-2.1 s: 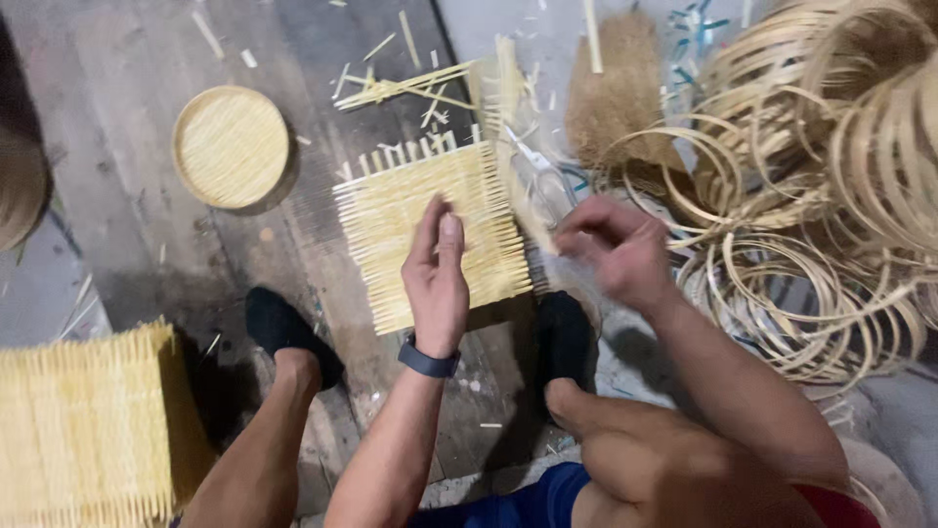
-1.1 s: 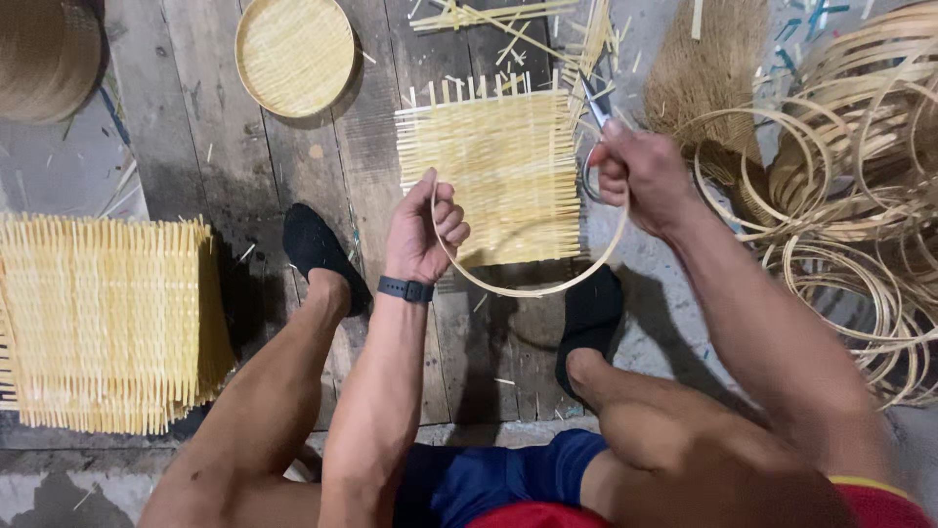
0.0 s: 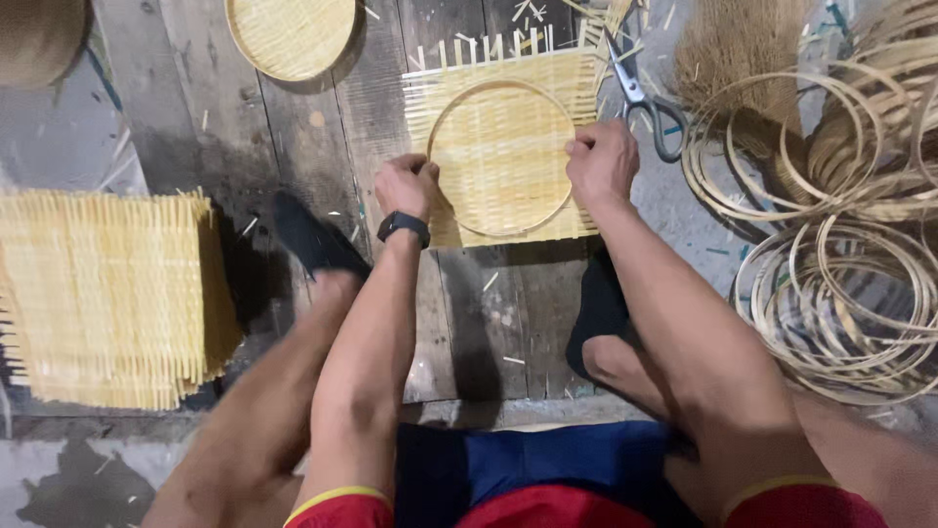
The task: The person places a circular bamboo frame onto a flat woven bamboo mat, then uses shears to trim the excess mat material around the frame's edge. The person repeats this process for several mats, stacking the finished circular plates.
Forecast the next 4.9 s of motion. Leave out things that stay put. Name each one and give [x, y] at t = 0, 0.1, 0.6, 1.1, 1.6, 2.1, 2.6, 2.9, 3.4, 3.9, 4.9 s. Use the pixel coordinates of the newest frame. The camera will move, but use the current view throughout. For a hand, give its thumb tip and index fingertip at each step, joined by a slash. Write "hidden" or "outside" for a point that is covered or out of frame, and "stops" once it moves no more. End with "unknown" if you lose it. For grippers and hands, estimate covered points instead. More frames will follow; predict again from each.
bamboo hoop: [501, 158] [501, 161] [502, 164] [499, 162] [516, 155] [510, 152] [504, 158] [502, 168] [510, 163] [508, 180] [505, 183]
woven bamboo mat: [501, 147] [501, 147] [501, 147] [501, 147] [512, 139] [509, 146] [504, 155] [503, 165] [507, 161] [507, 181] [504, 174]
left hand: [433, 165]/[423, 157] [432, 170]/[423, 161] [432, 174]/[425, 167] [430, 169]/[423, 162] [483, 84]/[483, 84] [486, 75]/[483, 81] [486, 76]/[474, 92] [481, 92]/[471, 108] [440, 140]/[432, 148] [438, 149]/[443, 165] [448, 222]/[437, 198]
right hand: [574, 146]/[579, 142] [572, 147]/[576, 140] [572, 147]/[579, 138] [562, 146]/[566, 132] [471, 236]/[473, 181] [510, 80]/[508, 72] [528, 82]/[532, 103] [529, 82]/[524, 111] [450, 105]/[475, 101] [462, 94]/[475, 86] [546, 193]/[561, 136]

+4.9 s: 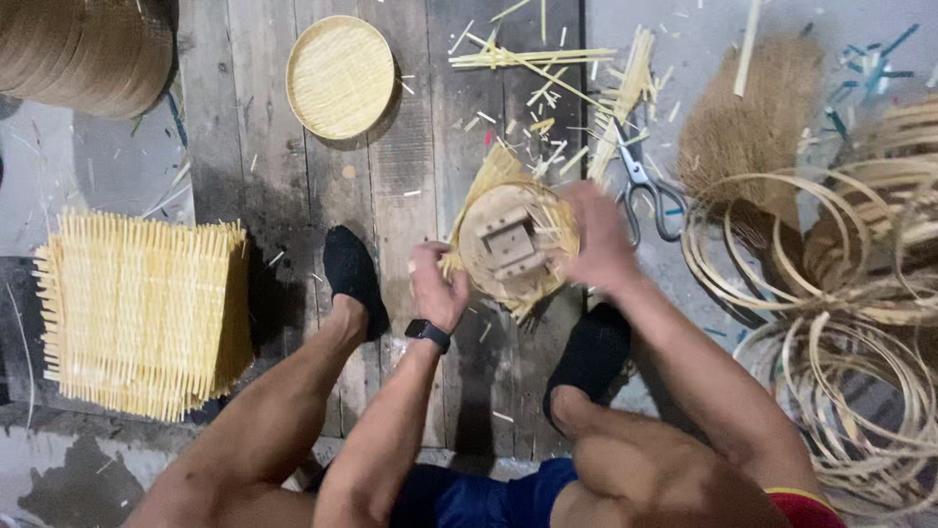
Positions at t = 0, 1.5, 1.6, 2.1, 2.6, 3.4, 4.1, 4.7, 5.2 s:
bamboo hoop: [513, 242] [515, 229] [521, 223] [526, 224] [530, 227] [525, 223] [527, 225] [512, 207] [504, 211]
woven bamboo mat: [511, 235] [521, 222] [530, 218] [532, 219] [532, 227] [523, 217] [520, 219] [503, 201] [498, 206]
metal shears: [639, 177] [641, 264] [641, 256] [618, 215] [611, 209] [600, 197] [608, 205] [604, 202] [597, 201]
round wooden mold: [509, 242] [518, 226] [523, 221] [527, 222] [538, 227] [534, 222] [529, 228] [510, 209] [507, 214]
left hand: [458, 273]/[450, 251] [550, 238]/[514, 202] [549, 248]/[528, 200] [553, 251]/[491, 199] [544, 262]/[513, 189] [551, 254]/[500, 191] [529, 259]/[558, 223] [563, 245]/[562, 204] [533, 235]/[461, 191]
right hand: [551, 254]/[568, 204] [632, 298]/[657, 298] [634, 278]/[662, 265] [641, 233]/[650, 218] [618, 222]/[649, 205] [614, 214]/[635, 193] [624, 227]/[646, 201] [611, 227]/[651, 205] [621, 227]/[629, 199]

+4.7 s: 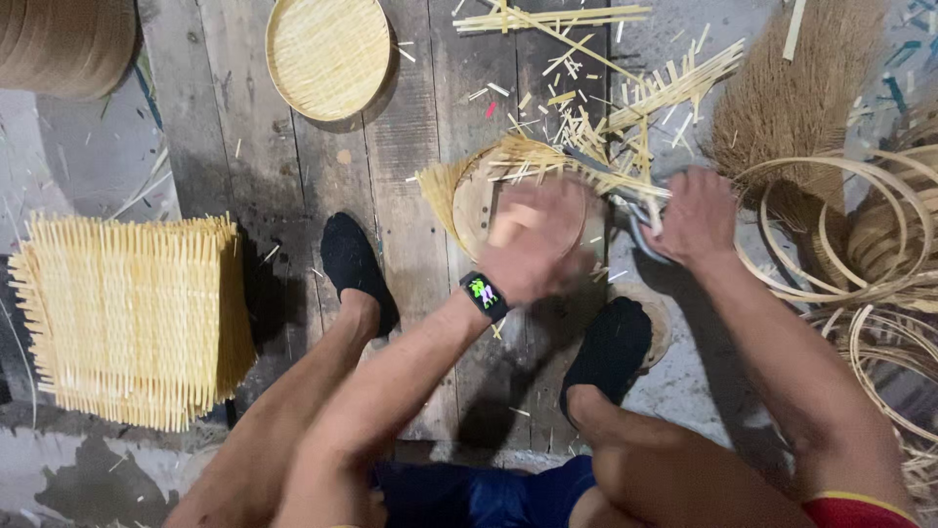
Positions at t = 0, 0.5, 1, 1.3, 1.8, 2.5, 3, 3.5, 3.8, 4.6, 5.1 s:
bamboo hoop: [520, 208] [511, 207] [527, 219] [525, 221] [518, 216] [526, 220] [526, 226] [527, 228] [534, 239] [539, 247] [543, 254]
woven bamboo mat: [510, 202] [504, 202] [523, 215] [523, 215] [519, 209] [526, 220] [526, 226] [527, 228] [534, 239] [539, 247] [543, 254]
metal shears: [623, 191] [615, 188] [604, 184] [612, 185] [616, 185] [633, 204] [639, 190] [665, 152] stops
round wooden mold: [517, 210] [514, 210] [529, 221] [528, 221] [520, 216] [527, 219] [529, 226] [530, 230] [534, 242] [537, 248] [542, 252]
left hand: [578, 252]/[577, 204] [544, 232]/[462, 185] [552, 255]/[500, 183] [540, 265]/[512, 181] [558, 250]/[508, 182] [531, 273]/[541, 197] [502, 277]/[552, 211] [519, 216]/[522, 185] [529, 180]/[526, 169] [482, 211]/[474, 212] [482, 230]/[477, 232]
right hand: [630, 217]/[675, 191] [640, 216]/[651, 183] [616, 212]/[652, 184] [636, 199]/[658, 182] [626, 200]/[652, 177] [640, 199]/[665, 194] [648, 198]/[673, 180] [644, 177]/[683, 170] [603, 221]/[614, 200] [616, 234]/[614, 228] [605, 241]/[607, 242]

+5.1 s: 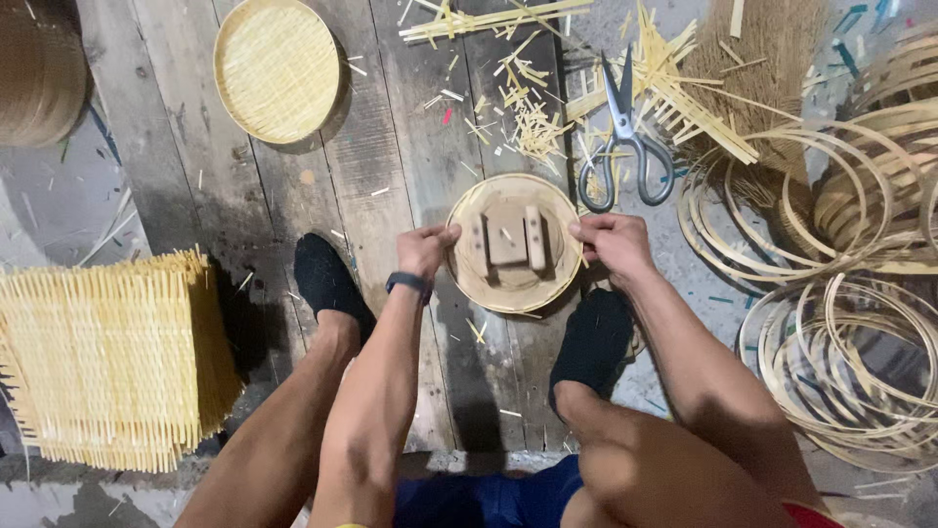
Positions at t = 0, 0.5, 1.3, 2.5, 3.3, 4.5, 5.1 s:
bamboo hoop: [514, 243] [505, 214] [513, 197] [490, 206] [463, 208] [441, 203] [296, 62]
woven bamboo mat: [514, 243] [505, 214] [512, 194] [490, 199] [463, 208] [441, 203] [296, 62]
round wooden mold: [513, 242] [505, 213] [524, 224] [501, 224] [632, 215] [592, 240] [567, 265]
left hand: [452, 225]/[447, 227] [481, 264]/[491, 268] [485, 214]/[480, 192] [457, 189]/[461, 183] [392, 192]/[390, 184] [509, 228]/[482, 205] [316, 160]/[322, 132]
right hand: [574, 225]/[576, 226] [560, 242]/[563, 248] [518, 229]/[518, 208] [496, 235]/[526, 204] [673, 227]/[654, 199] [636, 255]/[605, 217] [677, 255]/[626, 238]

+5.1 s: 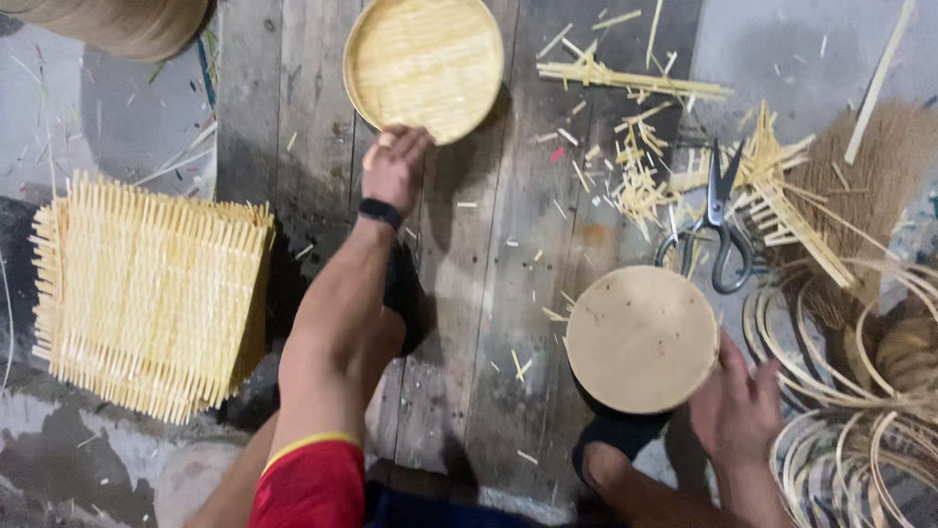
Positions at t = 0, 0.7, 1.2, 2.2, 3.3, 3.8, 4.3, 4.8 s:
bamboo hoop: [424, 66] [411, 63] [403, 61] stops
woven bamboo mat: [424, 66] [411, 63] [402, 62] stops
round wooden mold: [642, 339] [645, 341] [608, 275] [550, 249] hidden hidden hidden hidden
woven bamboo mat: [158, 290] [158, 290] [158, 290] [125, 305] [568, 248] [586, 251] stops
bamboo hoop: hidden hidden hidden hidden hidden [902, 342] [809, 400] [690, 324]
left hand: [413, 162]/[430, 139] [407, 147]/[418, 128] [381, 143]/[387, 109] [217, 351]/[176, 333] [482, 244]/[474, 236] [453, 228]/[427, 212] [539, 249]/[530, 231] [547, 253]/[567, 273]
right hand: [761, 363]/[704, 329] [709, 367]/[699, 345] [667, 312]/[655, 301] [575, 332]/[556, 335] [628, 263]/[637, 250] [873, 360]/[891, 353] [783, 437]/[787, 435] [925, 360]/[902, 321]

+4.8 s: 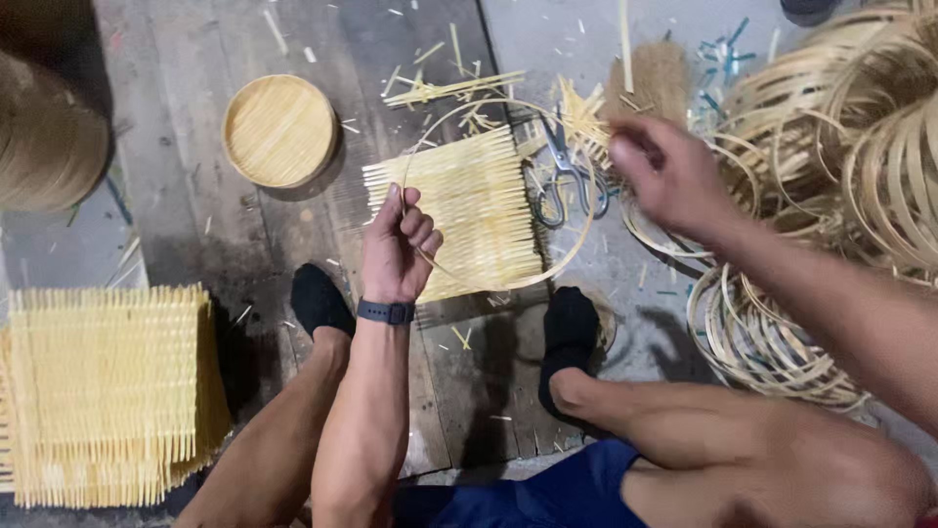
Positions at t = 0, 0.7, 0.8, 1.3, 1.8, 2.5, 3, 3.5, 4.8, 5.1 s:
woven bamboo mat: [457, 214] [457, 214] [457, 214] [457, 214] [457, 214] [457, 214] [469, 187] [462, 206] [461, 222] [460, 226]
bamboo hoop: [498, 195] [466, 201] [469, 201] [457, 208] [458, 212] [460, 211] [472, 204] [465, 207] [465, 225] [461, 227]
left hand: [393, 191]/[413, 201] [372, 214]/[388, 235] [371, 214]/[389, 232] [391, 215]/[387, 214] [402, 227]/[394, 224] [404, 227]/[397, 225] [437, 148]/[435, 142] [438, 151]/[438, 159] [408, 212]/[407, 223] [406, 215]/[410, 226]
right hand: [616, 145]/[605, 134] [551, 147]/[537, 178] [551, 146]/[544, 175] [515, 186]/[520, 181] [513, 190]/[515, 184] [517, 192]/[521, 183] [444, 278]/[433, 231] [458, 155]/[457, 143] [405, 177]/[425, 172] [407, 180]/[433, 179]

